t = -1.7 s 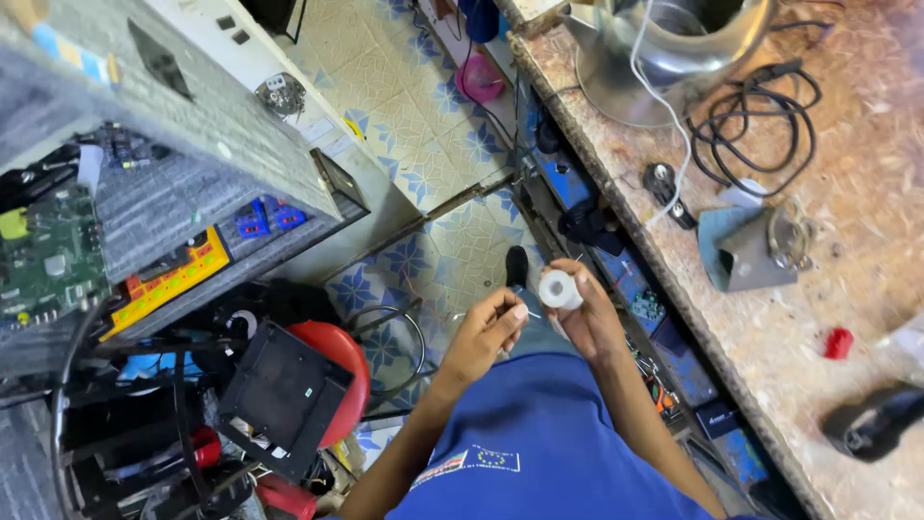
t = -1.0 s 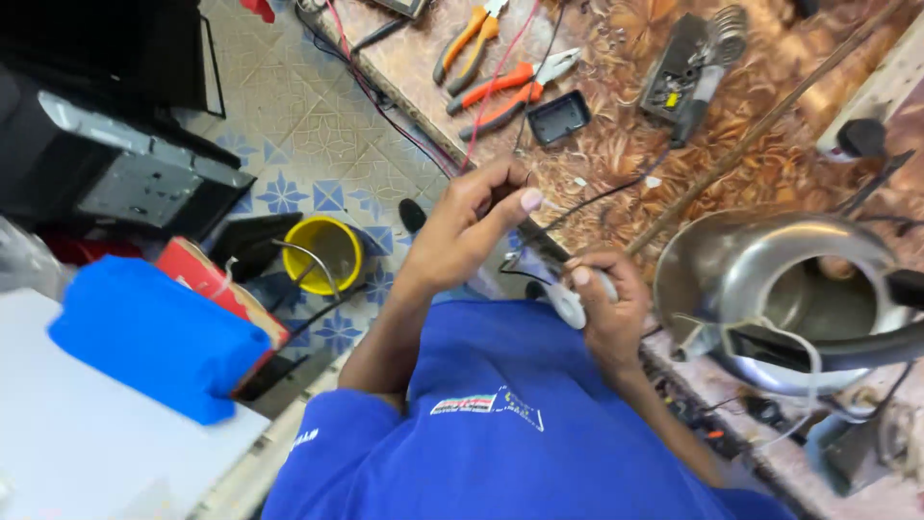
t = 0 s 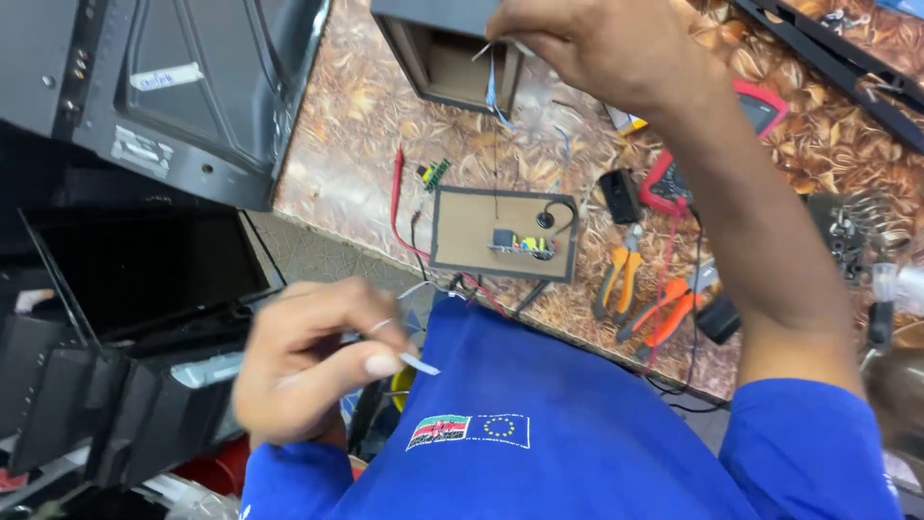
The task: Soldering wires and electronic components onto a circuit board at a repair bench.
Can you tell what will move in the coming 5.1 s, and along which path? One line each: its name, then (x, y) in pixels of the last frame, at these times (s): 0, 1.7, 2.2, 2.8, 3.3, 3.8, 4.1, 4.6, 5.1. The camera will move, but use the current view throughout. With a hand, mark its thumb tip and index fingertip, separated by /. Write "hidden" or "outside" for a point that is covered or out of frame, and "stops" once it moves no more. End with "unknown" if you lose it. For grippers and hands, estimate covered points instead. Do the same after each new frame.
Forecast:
short white wire: (410, 360) (459, 106) (462, 78) (465, 69) (465, 82) (465, 82) (463, 78) (461, 64) (474, 100)
soldering iron: (882, 289) hidden (581, 218) (550, 222) (550, 231) (548, 228) (568, 229) (569, 211) (593, 211)
left hand: (396, 356)/(406, 356) (447, 116)/(462, 113) (453, 74)/(456, 88) (457, 64)/(457, 80) (455, 78)/(460, 92) (453, 78)/(461, 93) (453, 72)/(461, 90) (453, 56)/(452, 82) (466, 91)/(464, 109)
right hand: (510, 38)/(498, 33) (798, 370)/(772, 345) (591, 233)/(607, 231) (537, 237)/(546, 231) (532, 252)/(542, 245) (533, 248)/(540, 241) (562, 255)/(573, 246) (576, 223)/(589, 218) (610, 219)/(617, 213)

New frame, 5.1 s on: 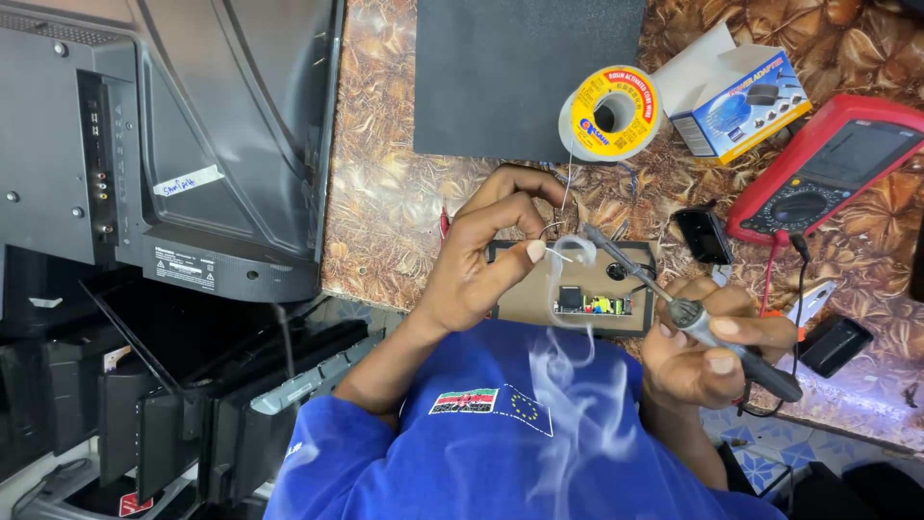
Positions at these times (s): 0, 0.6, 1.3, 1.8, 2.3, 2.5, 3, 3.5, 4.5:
short white wire: (549, 248) (548, 241) (548, 240) (547, 239) (544, 266) (542, 297) (573, 359) (572, 362) (631, 314)
soldering iron: (694, 321) (674, 315) (671, 313) (670, 312) (886, 383) (864, 383) (822, 382) (696, 342) (711, 334)
brown panel with blue circuit board: (570, 287) (570, 287) (570, 287) (570, 287) (570, 287) (570, 287) (570, 287) (585, 290) (595, 296)
left hand: (539, 246)/(536, 253) (541, 236)/(533, 246) (540, 235)/(533, 245) (538, 236)/(527, 242) (538, 266)/(533, 272) (538, 296)/(539, 304) (566, 363)/(560, 366) (563, 364)/(561, 367) (627, 315)/(631, 310)
right hand: (723, 348)/(727, 330) (698, 345)/(703, 324) (692, 340)/(700, 323) (695, 348)/(711, 325) (919, 427)/(916, 381) outside (793, 390)/(813, 366) (649, 333)/(661, 333) (640, 333)/(680, 333)

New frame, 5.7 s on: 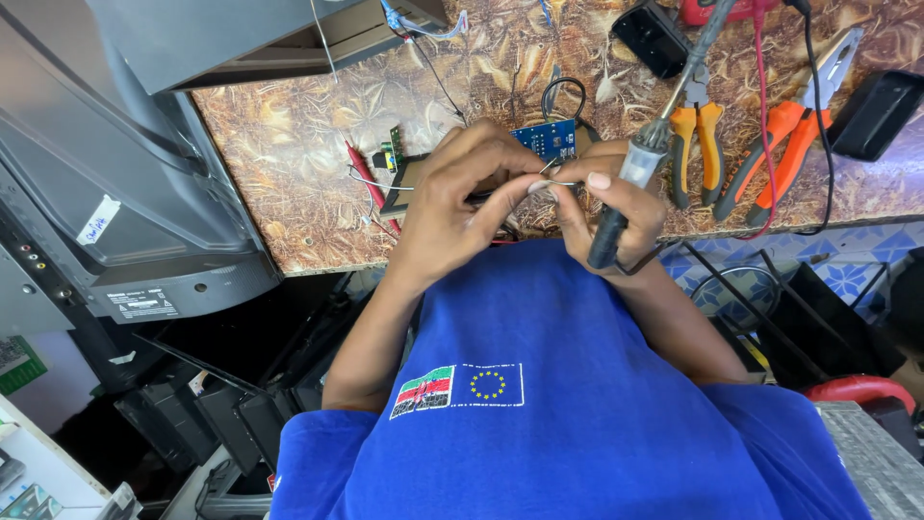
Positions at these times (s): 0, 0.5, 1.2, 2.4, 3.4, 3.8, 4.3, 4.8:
short white wire: (549, 173) (518, 165) (522, 176) (517, 164) (503, 156) stops
soldering iron: (642, 159) (666, 141) (659, 116) (818, 148) (709, 169) (697, 170) (686, 165) (683, 167)
left hand: (541, 179)/(546, 169) (442, 137)/(451, 133) (531, 173)/(535, 148) (534, 165)/(532, 161) (532, 149)/(523, 142) stops
right hand: (556, 178)/(577, 181) (578, 194)/(631, 175) (577, 182)/(627, 143) (798, 183)/(837, 148) (728, 170)/(737, 152) (716, 168)/(726, 148) (708, 169)/(704, 155) (709, 170)/(714, 150)

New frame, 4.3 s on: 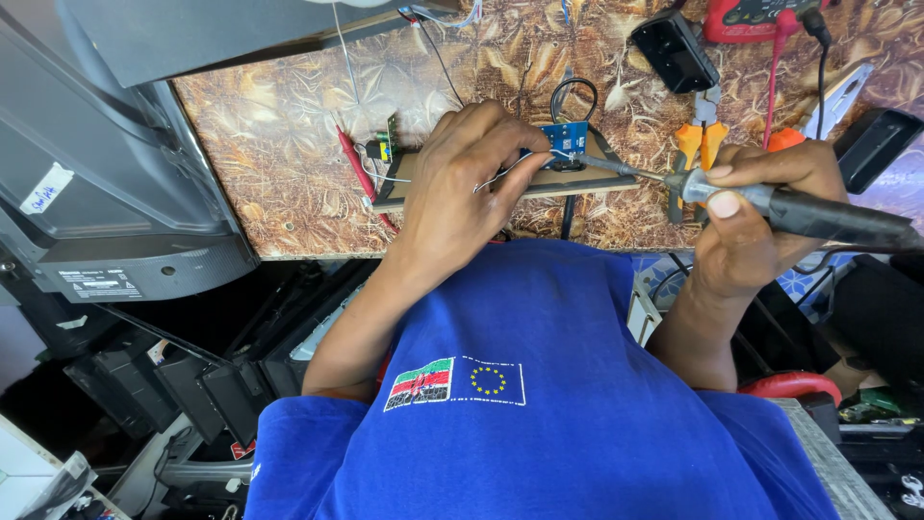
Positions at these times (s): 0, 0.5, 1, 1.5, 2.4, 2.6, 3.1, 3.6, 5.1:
soldering iron: (705, 188) (703, 190) (702, 189) (694, 192) (729, 186) (737, 186) (710, 185) (702, 184) (720, 185)
right hand: (730, 197)/(722, 177) (732, 200)/(734, 174) (722, 196)/(729, 174) (715, 201)/(724, 180) (750, 193)/(765, 173) (761, 189)/(777, 166) (735, 191)/(741, 168) (724, 192)/(732, 168) (741, 190)/(745, 166)

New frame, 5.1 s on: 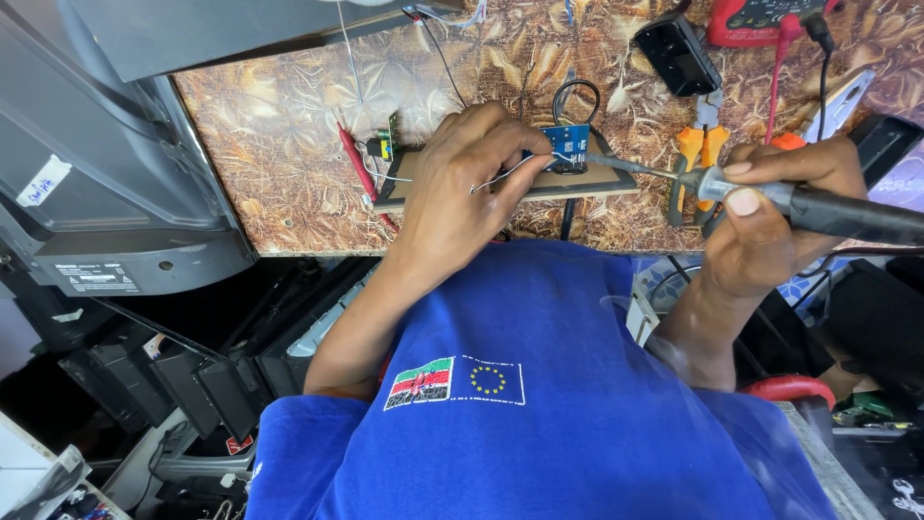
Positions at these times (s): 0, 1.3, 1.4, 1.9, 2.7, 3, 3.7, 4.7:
short white wire: (523, 162) (517, 172) (516, 173) (525, 175) (505, 204) (504, 201) hidden hidden
soldering iron: (723, 186) (702, 197) (719, 187) (722, 208) (666, 285) (573, 246) (576, 234) (821, 231)
brown panel with blue circuit board: (508, 172) (498, 179) (496, 179) (496, 178) (482, 173) (468, 169) (470, 168) (495, 172)
left hand: (555, 159)/(544, 152) (543, 167)/(535, 161) (540, 168)/(534, 160) (548, 169)/(536, 159) (542, 163)/(537, 155) (540, 166)/(537, 150) (542, 163)/(534, 151) (536, 158)/(530, 169)
right hand: (745, 192)/(749, 168) (720, 202)/(724, 179) (735, 199)/(741, 176) (748, 248)/(703, 248) (601, 287)/(695, 303) (556, 244)/(541, 264) (561, 233)/(542, 256) (858, 284)/(831, 263)

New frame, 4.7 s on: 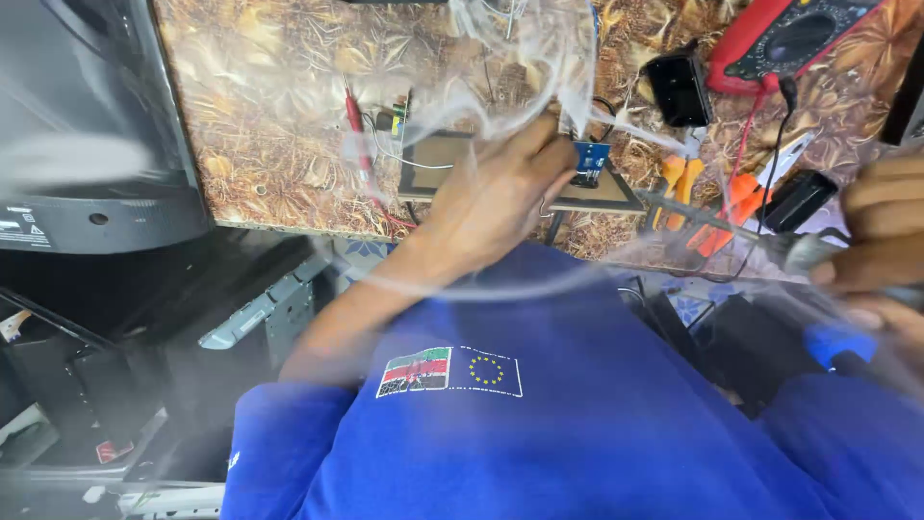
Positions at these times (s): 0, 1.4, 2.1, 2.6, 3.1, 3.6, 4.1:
soldering iron: (811, 256) (684, 160) (670, 163) (668, 166) (673, 165) (679, 162) (812, 209)
left hand: (564, 163)/(554, 172) (567, 194)/(552, 181) (563, 207)/(552, 183) (562, 195)/(552, 189) (563, 194)/(551, 188) (563, 191)/(552, 185) (572, 188)/(556, 182)
right hand: (836, 302)/(819, 283) (724, 187)/(693, 187) (709, 184)/(674, 178) (687, 186)/(674, 191) (694, 184)/(685, 191) (688, 187)/(688, 193) (818, 257)/(790, 223)

